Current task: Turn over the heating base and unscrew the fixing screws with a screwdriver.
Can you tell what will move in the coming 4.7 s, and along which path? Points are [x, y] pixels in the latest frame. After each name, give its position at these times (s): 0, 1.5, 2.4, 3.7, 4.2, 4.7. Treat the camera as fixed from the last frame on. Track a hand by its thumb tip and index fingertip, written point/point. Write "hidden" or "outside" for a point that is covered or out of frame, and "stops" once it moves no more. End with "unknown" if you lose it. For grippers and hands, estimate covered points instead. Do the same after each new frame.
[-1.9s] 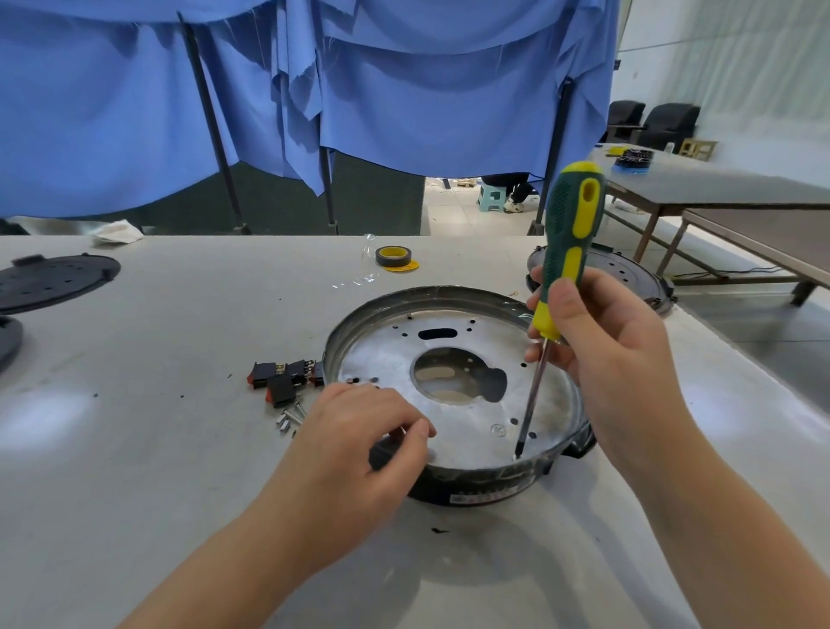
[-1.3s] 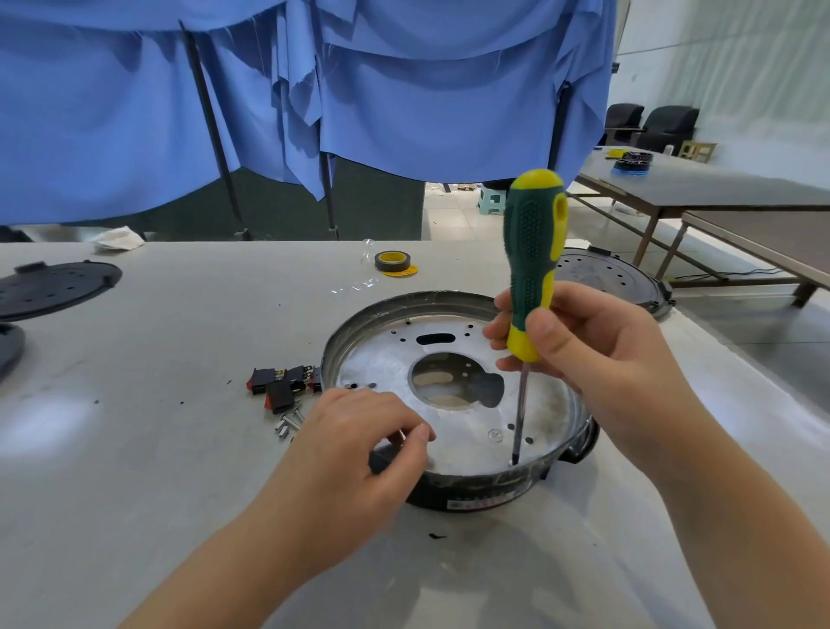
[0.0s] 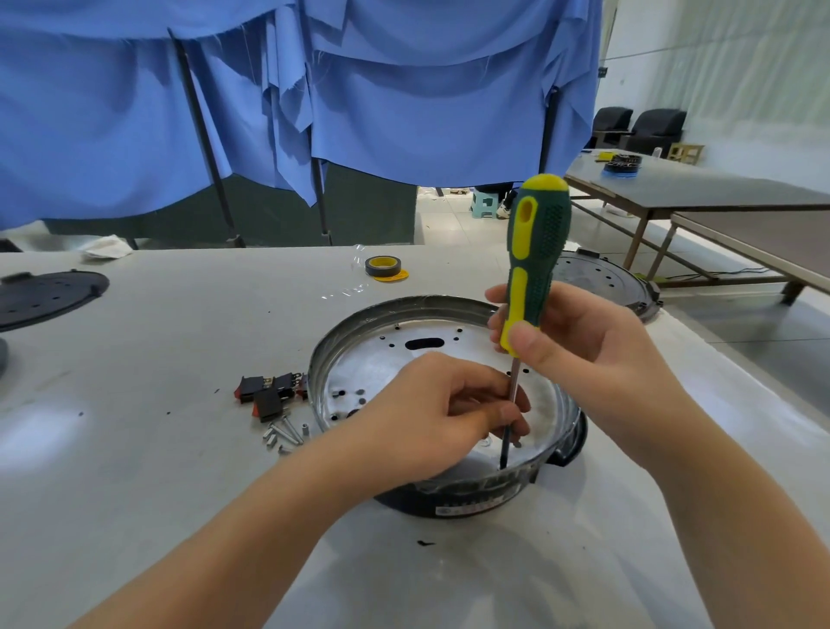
left hand: [507, 409]/[530, 411] [532, 426]/[508, 417] [514, 418]/[538, 406] [525, 406]/[529, 396] [529, 415]/[519, 404] [521, 414]/[535, 403]
right hand: [502, 326]/[489, 298] [510, 343]/[496, 303] [533, 317]/[498, 285] [515, 331]/[497, 299] [509, 342]/[489, 300] [533, 308]/[492, 282]

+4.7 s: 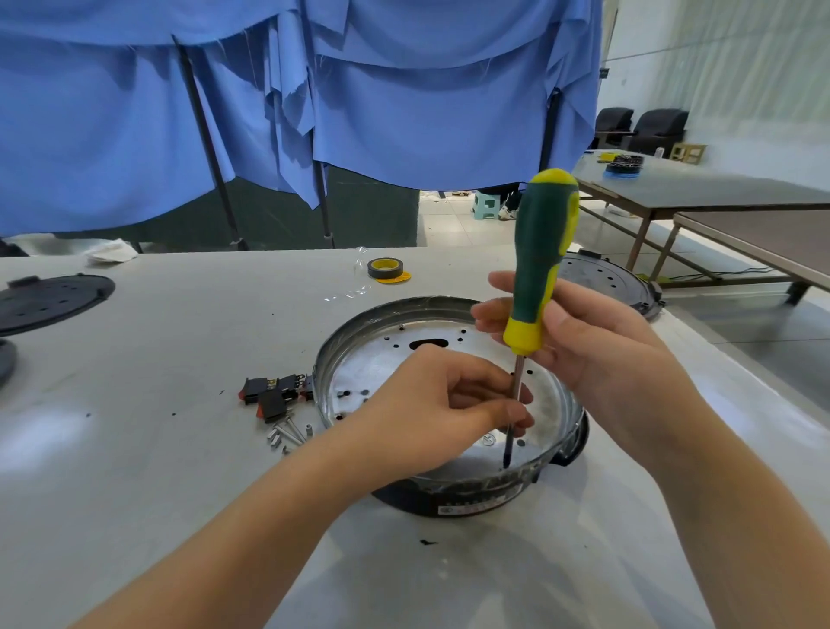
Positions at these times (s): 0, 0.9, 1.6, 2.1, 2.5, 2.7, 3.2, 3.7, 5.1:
green and yellow screwdriver: [532, 292] [504, 291] [518, 289] [505, 291] [521, 289] [523, 289] [552, 281] [607, 255] [573, 274]
left hand: [522, 414]/[536, 402] [540, 416]/[527, 399] [523, 418]/[533, 404] [528, 423]/[535, 412] [525, 426]/[533, 409] [519, 425]/[532, 408] [526, 424]/[527, 404] [511, 427]/[520, 407] [434, 354]/[446, 366]
right hand: [533, 309]/[493, 283] [510, 336]/[486, 307] [525, 319]/[490, 286] [519, 324]/[489, 291] [520, 327]/[486, 293] [527, 316]/[488, 286] [534, 312]/[502, 274] [579, 272]/[564, 245] [546, 290]/[536, 263]

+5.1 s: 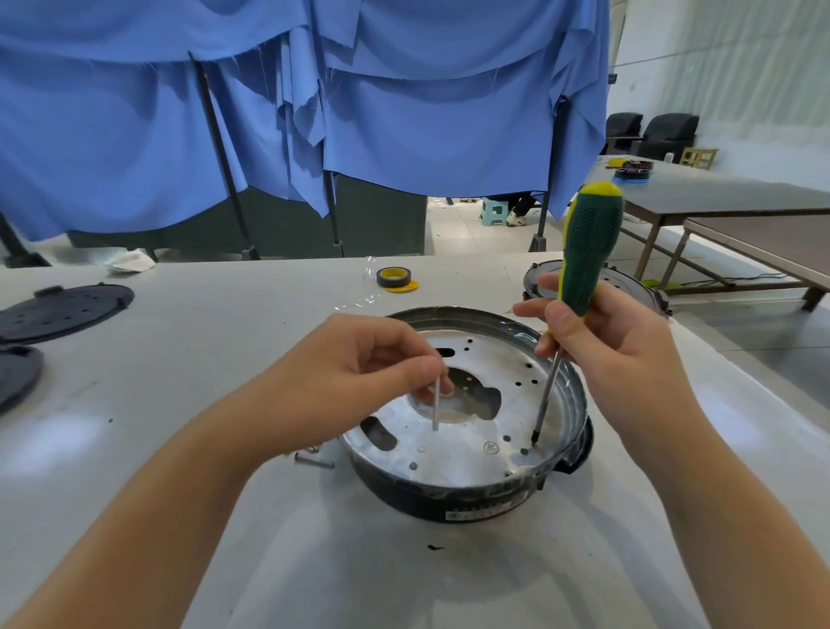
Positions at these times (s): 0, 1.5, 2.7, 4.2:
green and yellow screwdriver: [576, 288] [522, 347] [546, 411] [599, 392]
round perforated metal plate: [460, 398] [446, 400] [357, 339] [302, 328]
left hand: [441, 366]/[452, 377] [436, 470]/[409, 435] [355, 396]/[346, 381] [455, 483]/[451, 486]
right hand: [549, 303]/[539, 277] [497, 368]/[497, 364] [534, 418]/[532, 420] [582, 390]/[593, 384]

